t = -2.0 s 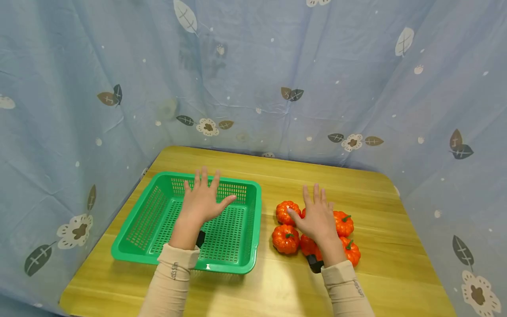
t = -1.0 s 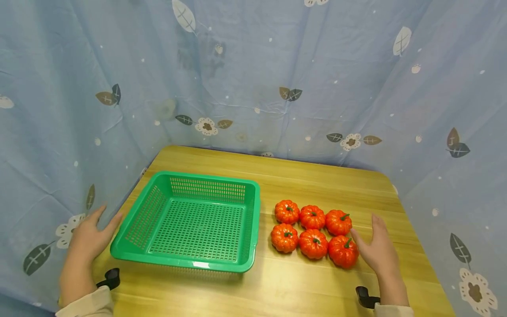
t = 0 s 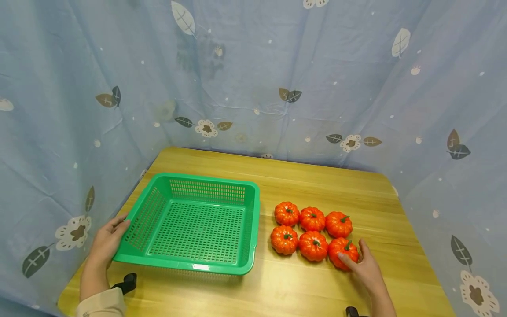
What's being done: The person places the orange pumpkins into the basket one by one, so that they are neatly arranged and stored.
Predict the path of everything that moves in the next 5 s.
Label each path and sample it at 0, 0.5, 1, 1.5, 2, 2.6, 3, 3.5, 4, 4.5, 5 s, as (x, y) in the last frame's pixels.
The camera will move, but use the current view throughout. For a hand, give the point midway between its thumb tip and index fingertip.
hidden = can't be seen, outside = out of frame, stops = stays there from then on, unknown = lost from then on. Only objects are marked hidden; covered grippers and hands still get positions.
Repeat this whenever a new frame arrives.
orange pumpkin: (343, 253) (344, 253) (346, 253) (365, 248) (341, 207) (283, 173) (242, 165) (198, 172) (176, 194) (172, 207) (175, 209)
right hand: (349, 247) (345, 253) (348, 253) (367, 245) (342, 205) (281, 172) (240, 164) (195, 170) (173, 194) (168, 208) (170, 210)

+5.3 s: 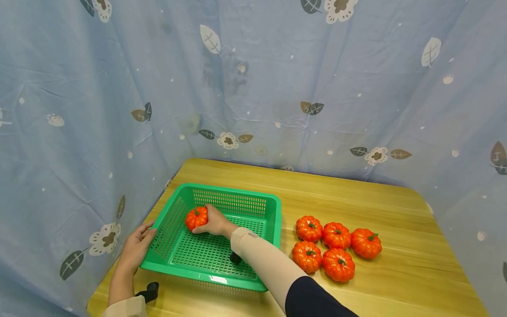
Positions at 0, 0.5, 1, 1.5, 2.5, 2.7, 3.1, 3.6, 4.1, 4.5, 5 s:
right hand: (194, 220) (195, 218) (197, 216) (208, 201) (314, 195) (337, 214) (357, 250) (347, 269) (343, 267) (340, 263) (350, 265)

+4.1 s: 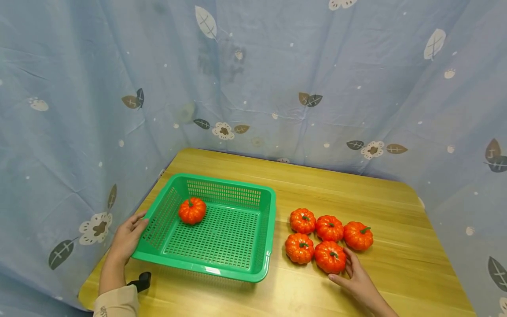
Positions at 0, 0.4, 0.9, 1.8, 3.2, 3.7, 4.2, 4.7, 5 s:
orange pumpkin: (330, 257) (330, 257) (340, 259) (337, 191) (217, 195) (220, 205) (217, 211) stops
right hand: (335, 260) (333, 256) (342, 258) (337, 191) (215, 196) (217, 206) (215, 211) stops

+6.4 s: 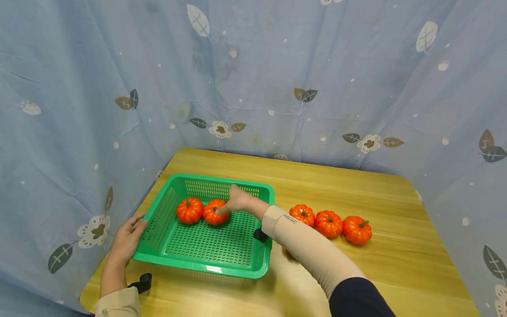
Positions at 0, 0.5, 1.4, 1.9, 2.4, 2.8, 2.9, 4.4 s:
orange pumpkin: (290, 254) (290, 254) (290, 254) (290, 254) (298, 242) (298, 242) (300, 242) (246, 201)
right hand: (221, 197) (259, 178) (317, 235) (305, 244) (298, 242) (299, 242) (299, 242) (245, 200)

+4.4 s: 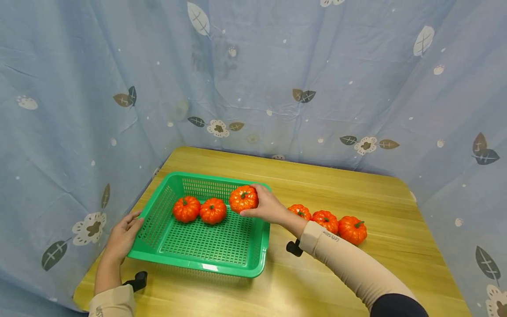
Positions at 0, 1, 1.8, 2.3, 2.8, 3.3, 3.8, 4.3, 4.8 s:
orange pumpkin: (244, 200) (236, 209) (235, 212) (235, 214) (236, 214) stops
right hand: (242, 199) (234, 207) (234, 209) (238, 215) (238, 213) (239, 207) (279, 186) (348, 209) (360, 215)

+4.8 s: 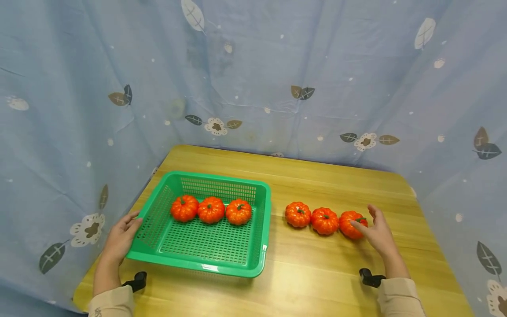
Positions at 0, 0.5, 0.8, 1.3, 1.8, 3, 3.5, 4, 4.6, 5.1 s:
orange pumpkin: (353, 225) (353, 224) (354, 224) (368, 218) (334, 181) (180, 210) (175, 230) (173, 242) stops
right hand: (360, 213) (357, 225) (356, 223) (370, 216) (335, 179) (176, 207) (171, 228) (170, 239) (173, 240) (176, 239)

